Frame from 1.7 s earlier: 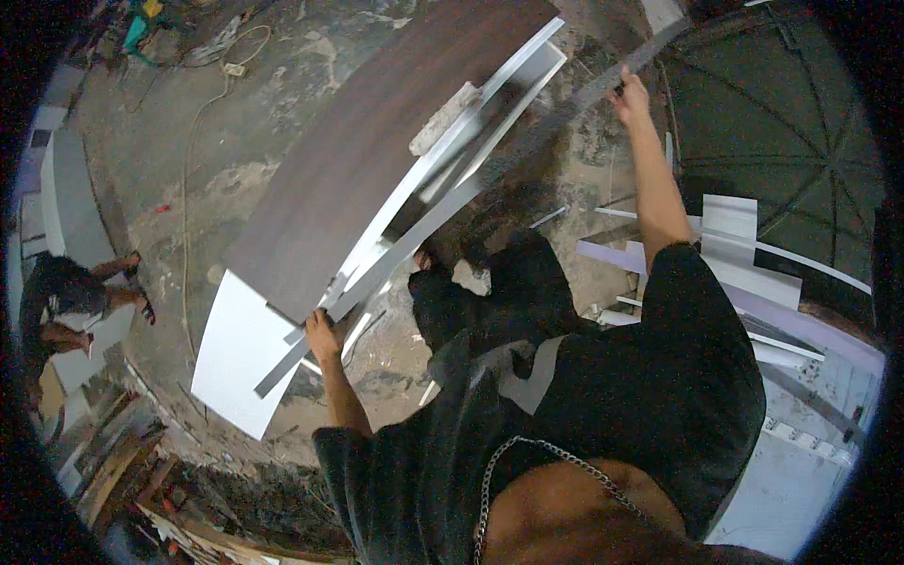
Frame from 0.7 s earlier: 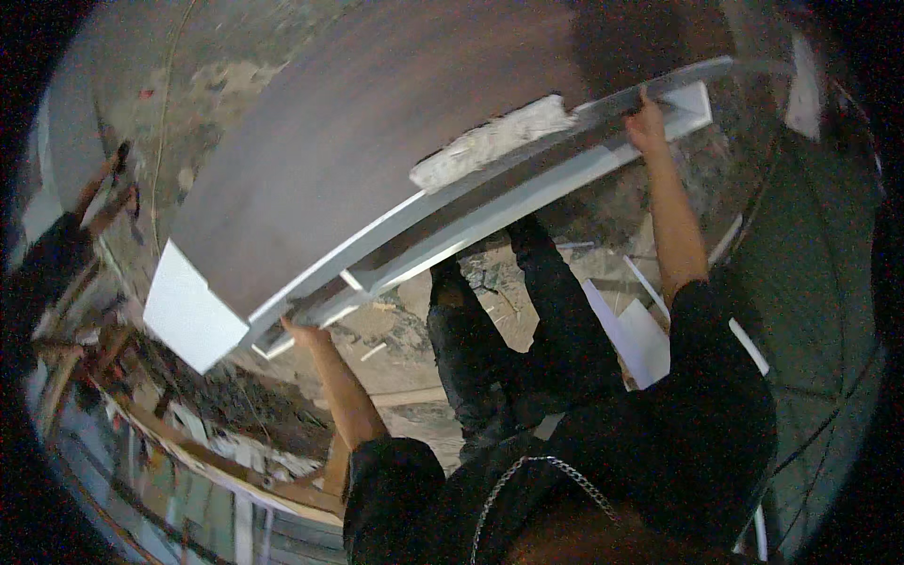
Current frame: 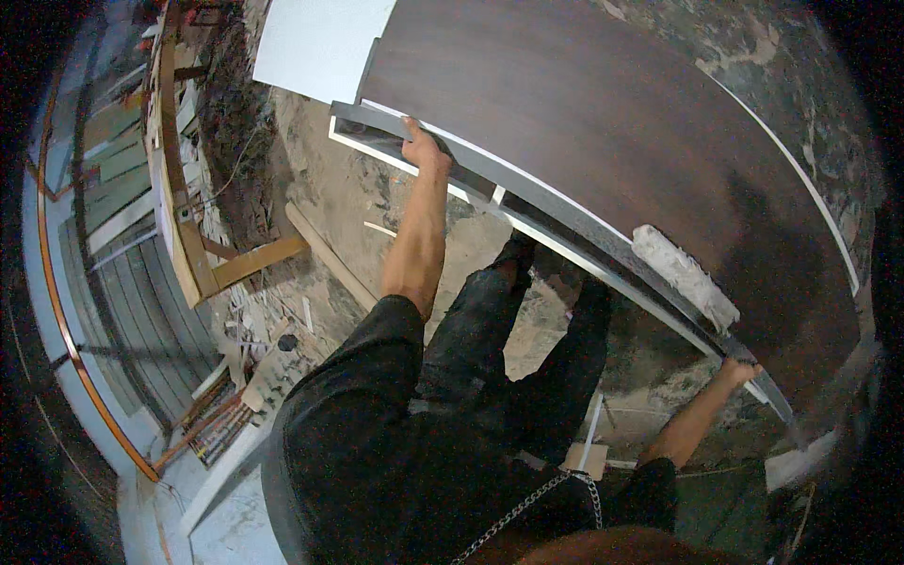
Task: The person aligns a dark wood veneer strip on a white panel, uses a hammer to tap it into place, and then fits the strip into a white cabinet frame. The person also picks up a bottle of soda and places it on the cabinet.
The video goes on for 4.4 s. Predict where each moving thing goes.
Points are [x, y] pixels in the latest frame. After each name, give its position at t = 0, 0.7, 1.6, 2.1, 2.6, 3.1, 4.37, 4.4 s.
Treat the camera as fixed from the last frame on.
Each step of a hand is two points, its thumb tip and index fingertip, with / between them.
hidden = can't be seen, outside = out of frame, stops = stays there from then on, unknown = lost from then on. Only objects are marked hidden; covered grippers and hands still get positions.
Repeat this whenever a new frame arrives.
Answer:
long dark wood veneer strip: [586, 229] [582, 232] [639, 271] [694, 293] [691, 292] [695, 293] hidden hidden
white cloth-wrapped block: [685, 278] [685, 278] [685, 278] [707, 275] [767, 208] [759, 210] stops
left hand: [405, 116]/[419, 121] [403, 136]/[417, 135] [400, 129]/[386, 136] [647, 257]/[670, 217] [704, 186]/[715, 139] [622, 267]/[636, 239] unknown
right hand: [762, 365]/[751, 356] [773, 350]/[757, 348] [762, 341]/[754, 351] [749, 329]/[747, 345] [748, 340]/[749, 348] [754, 337]/[749, 347] unknown

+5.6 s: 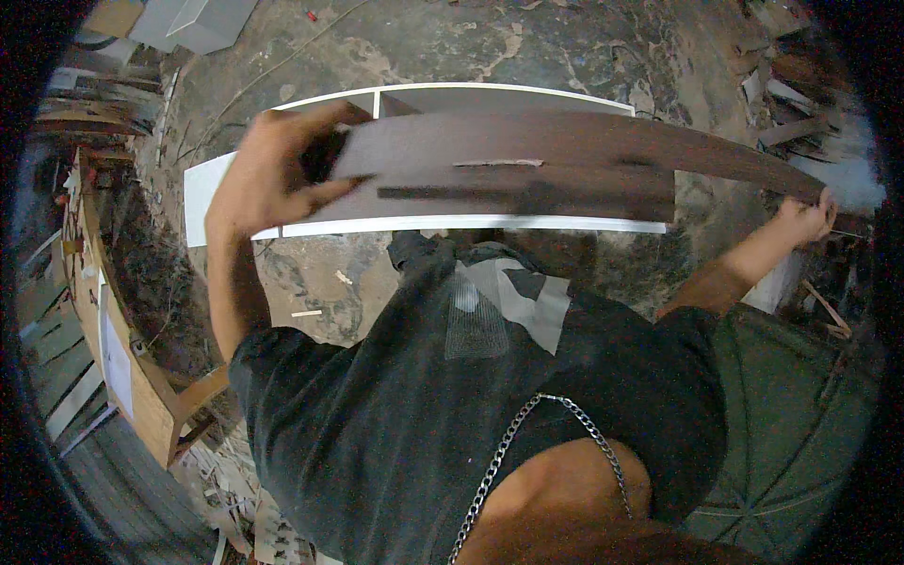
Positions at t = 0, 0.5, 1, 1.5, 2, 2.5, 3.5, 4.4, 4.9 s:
long dark wood veneer strip: [650, 141] [613, 148] [603, 147] [690, 159] [700, 311] [634, 262] [598, 201] [603, 183] [594, 186]
left hand: [342, 187]/[353, 131] [234, 145]/[224, 106] [237, 149]/[226, 118] [377, 205]/[350, 173] [544, 257]/[559, 244] outside [294, 165]/[376, 78] [305, 165]/[398, 59] [279, 176]/[356, 69]
right hand: [816, 185]/[827, 193] [837, 233]/[843, 248] [831, 229]/[841, 247] [845, 200]/[855, 196] unknown

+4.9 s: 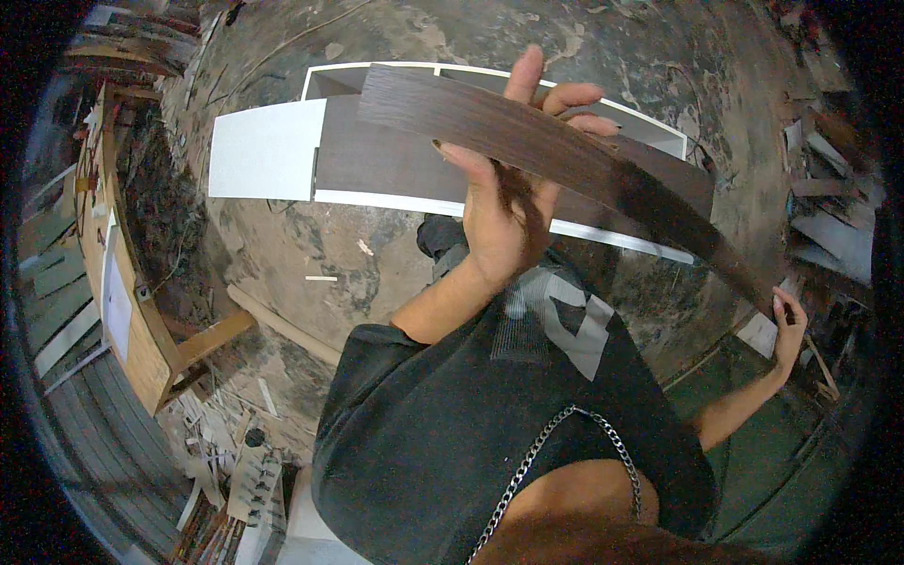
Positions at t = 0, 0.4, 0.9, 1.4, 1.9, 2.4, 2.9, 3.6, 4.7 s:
long dark wood veneer strip: [678, 226] [702, 235] [729, 248] [731, 236] [733, 250] [707, 224] [717, 247] [708, 249] [714, 257]
left hand: [432, 151]/[519, 51] [418, 138]/[479, 49] [461, 118]/[505, 52] [624, 144]/[609, 80] [295, 106]/[282, 63] [262, 150]/[246, 113] [222, 179]/[227, 135] [210, 190]/[213, 148] [196, 219]/[197, 184]
right hand: [776, 300]/[776, 291] [776, 289]/[775, 280] [770, 280]/[767, 270] [735, 265]/[746, 233] [780, 274]/[804, 279] [774, 267]/[800, 259] [796, 274]/[807, 291] [803, 311]/[816, 296] [793, 290]/[816, 304]

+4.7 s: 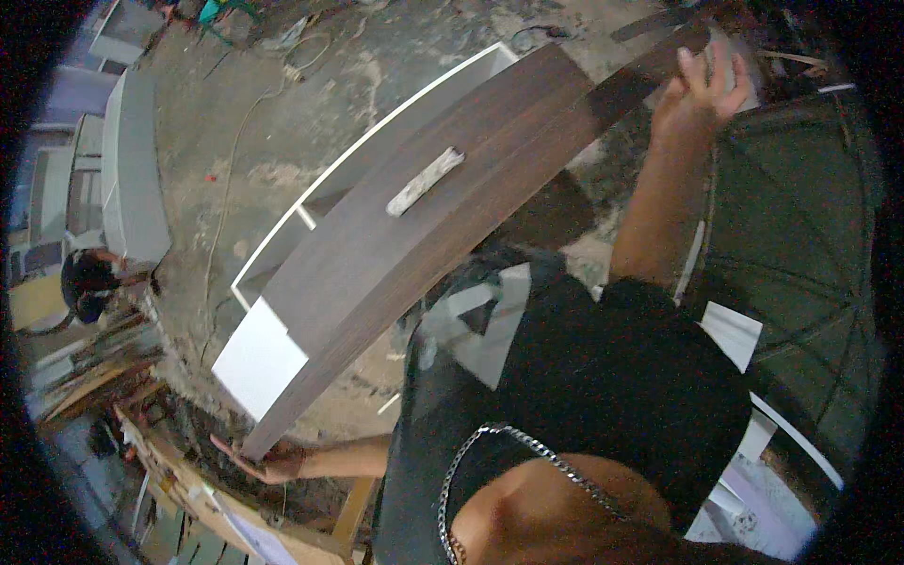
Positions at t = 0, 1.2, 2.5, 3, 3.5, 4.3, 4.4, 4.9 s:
long dark wood veneer strip: [516, 181] [521, 162] [450, 187] [438, 218] [465, 255] [468, 257] [467, 254] [455, 264]
left hand: [238, 465]/[222, 446] [288, 473]/[278, 461] [274, 442]/[275, 435] [288, 338]/[293, 338] [312, 384]/[300, 380] [335, 353]/[335, 360] [334, 353]/[334, 361] [348, 356]/[350, 361]
right hand: [675, 64]/[707, 47] [488, 205]/[496, 154] [534, 93]/[544, 84] [557, 140]/[575, 140] [577, 166]/[589, 157] [575, 156]/[593, 151] [576, 155]/[593, 149] [583, 141]/[592, 141]

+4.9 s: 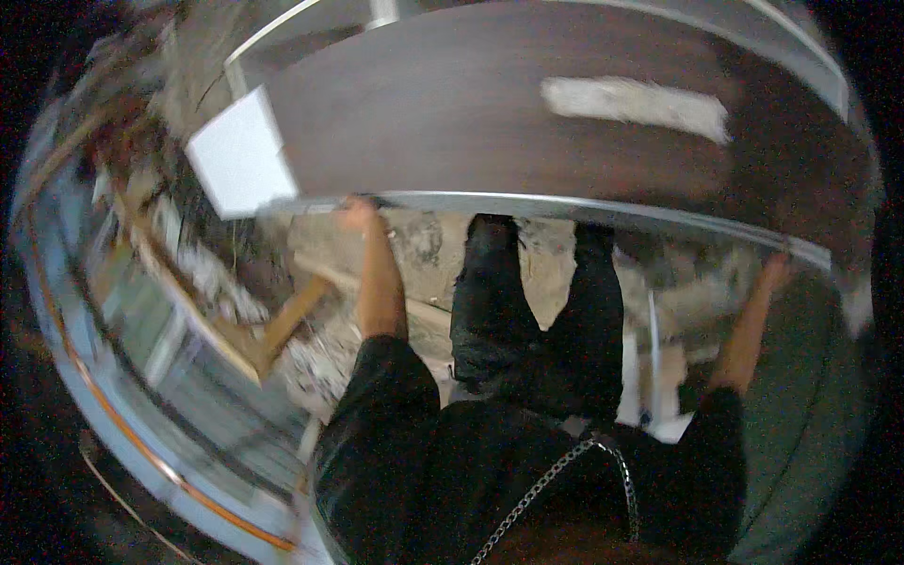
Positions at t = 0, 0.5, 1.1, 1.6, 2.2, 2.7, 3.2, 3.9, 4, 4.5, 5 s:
long dark wood veneer strip: [565, 210] [530, 217] [610, 229] [640, 231] [634, 227] [455, 206] stops
left hand: [346, 196]/[347, 197] [351, 196]/[339, 208] [342, 191]/[333, 191] [353, 184]/[343, 186] [350, 204]/[342, 205] [440, 338]/[441, 332] [418, 371]/[426, 364] [291, 339]/[302, 331] [269, 332]/[279, 325] [188, 297]/[201, 291] [144, 245]/[148, 241]
right hand: [789, 253]/[788, 253] [788, 262]/[787, 263] [771, 266]/[781, 276] [772, 245]/[784, 264] [780, 242]/[786, 262] [578, 362]/[581, 334] [447, 333]/[453, 318] [297, 271]/[306, 260] [256, 264]/[261, 251] [193, 243]/[197, 240] [146, 209]/[153, 208]

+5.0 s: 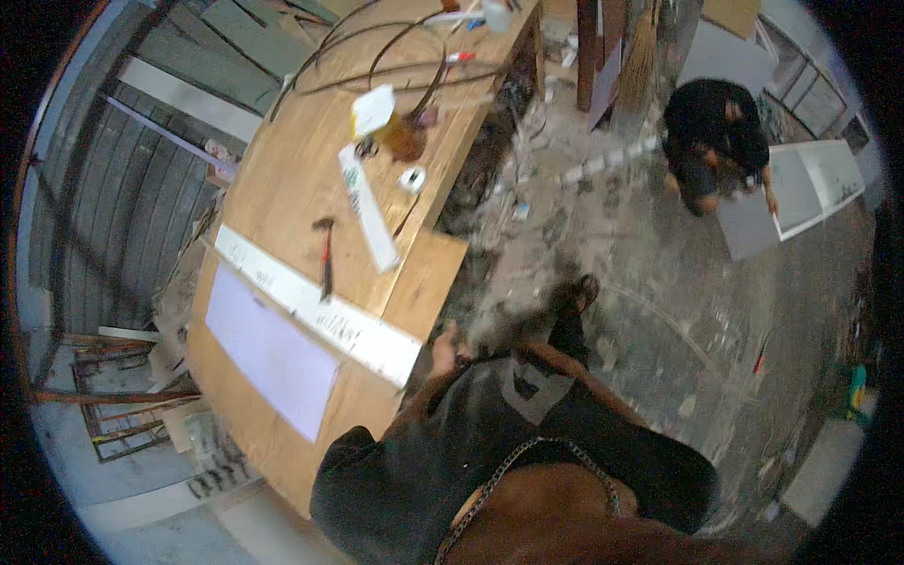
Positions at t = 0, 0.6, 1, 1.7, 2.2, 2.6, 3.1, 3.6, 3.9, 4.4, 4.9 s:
red-labelled plastic bottle of amber liquid: [451, 4] [451, 4] [439, 9] [527, 135] [630, 405] [504, 522] outside outside outside outside outside
left hand: [450, 329]/[461, 342] [518, 101]/[525, 120] outside [646, 49]/[642, 34] [656, 399]/[680, 405] [555, 497]/[563, 520] [548, 551]/[555, 556] [558, 496]/[563, 486] [562, 515]/[564, 507] outside outside
right hand: [528, 354]/[521, 353] [615, 178]/[605, 174] [650, 237]/[651, 242] [591, 305]/[586, 313] [608, 407]/[627, 395] [486, 542]/[497, 540] outside outside outside outside outside

